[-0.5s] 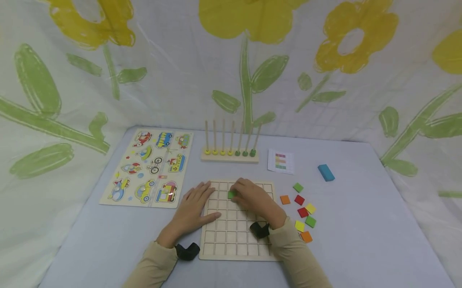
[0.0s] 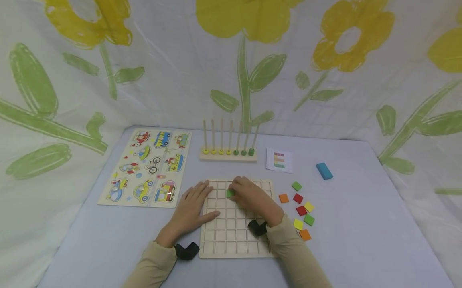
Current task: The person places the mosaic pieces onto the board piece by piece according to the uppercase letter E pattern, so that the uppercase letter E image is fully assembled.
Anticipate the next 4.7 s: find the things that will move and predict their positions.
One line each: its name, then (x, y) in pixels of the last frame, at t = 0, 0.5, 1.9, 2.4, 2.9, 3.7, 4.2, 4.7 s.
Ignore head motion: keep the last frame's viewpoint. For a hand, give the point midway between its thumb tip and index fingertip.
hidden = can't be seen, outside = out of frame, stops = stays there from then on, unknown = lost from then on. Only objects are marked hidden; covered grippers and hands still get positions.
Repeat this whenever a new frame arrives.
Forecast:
green square tile: (297, 186) (297, 186) (290, 184) (267, 184) (246, 191) (238, 194) stops
right hand: (227, 196) (257, 185) (287, 185) (264, 186) (245, 193) (237, 196) (237, 196) (274, 191)

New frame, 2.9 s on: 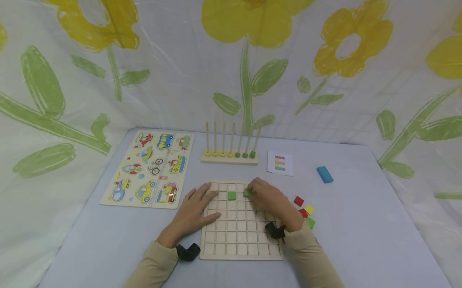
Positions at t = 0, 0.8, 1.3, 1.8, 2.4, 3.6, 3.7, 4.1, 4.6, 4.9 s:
red square tile: (299, 201) (299, 201) (299, 201) (299, 200) (298, 199) (262, 195) (260, 196) (253, 196) stops
right hand: (246, 195) (238, 198) (239, 198) (275, 193) (292, 202) (259, 199) (257, 199) (250, 199) stops

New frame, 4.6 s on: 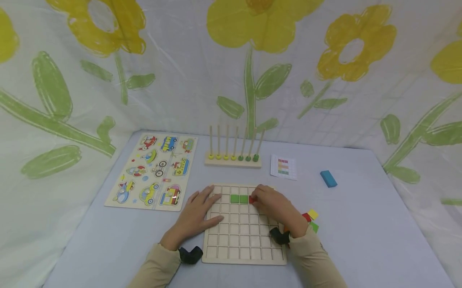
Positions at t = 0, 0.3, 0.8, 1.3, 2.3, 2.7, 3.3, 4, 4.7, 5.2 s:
yellow square tile: (313, 214) (313, 214) (313, 214) (312, 214) (311, 212) (312, 212) (276, 201) (238, 207) (234, 208) (234, 208)
right hand: (250, 202) (250, 202) (250, 201) (277, 200) (304, 215) (307, 214) (273, 203) (238, 209) (232, 209) (232, 209)

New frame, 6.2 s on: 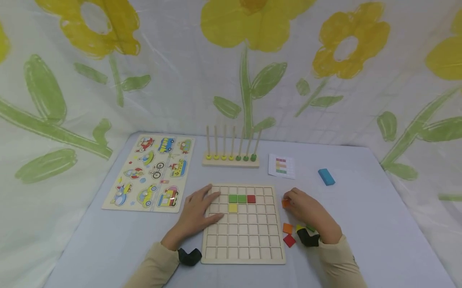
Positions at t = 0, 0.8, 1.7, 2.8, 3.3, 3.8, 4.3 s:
orange square tile: (286, 203) (281, 199) (246, 209) (232, 218) stops
right hand: (282, 205) (278, 201) (245, 212) (231, 220) (229, 220) (270, 213) (292, 217)

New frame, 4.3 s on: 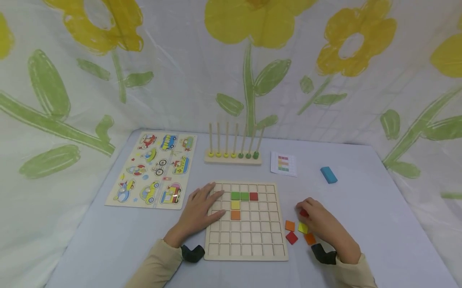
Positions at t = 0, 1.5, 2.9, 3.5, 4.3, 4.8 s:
red square tile: (303, 213) (276, 206) (245, 215) stops
right hand: (294, 215) (273, 208) (242, 217) (259, 213) (307, 224) (308, 222)

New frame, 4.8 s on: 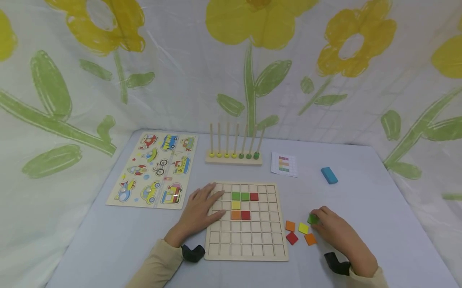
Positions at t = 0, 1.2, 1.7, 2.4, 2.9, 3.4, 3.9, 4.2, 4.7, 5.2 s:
green square tile: (313, 219) (257, 215) (255, 216) (255, 215) (255, 215) (255, 215) (255, 215) (255, 215) hidden hidden
orange square tile: (290, 226) (290, 226) (290, 226) (290, 226) (289, 225) (291, 219) (283, 216) (264, 219) (246, 225) (237, 226)
right hand: (308, 223) (256, 219) (252, 218) (278, 215) (284, 224) (287, 222) (279, 218) (260, 222) (242, 227) (234, 228)

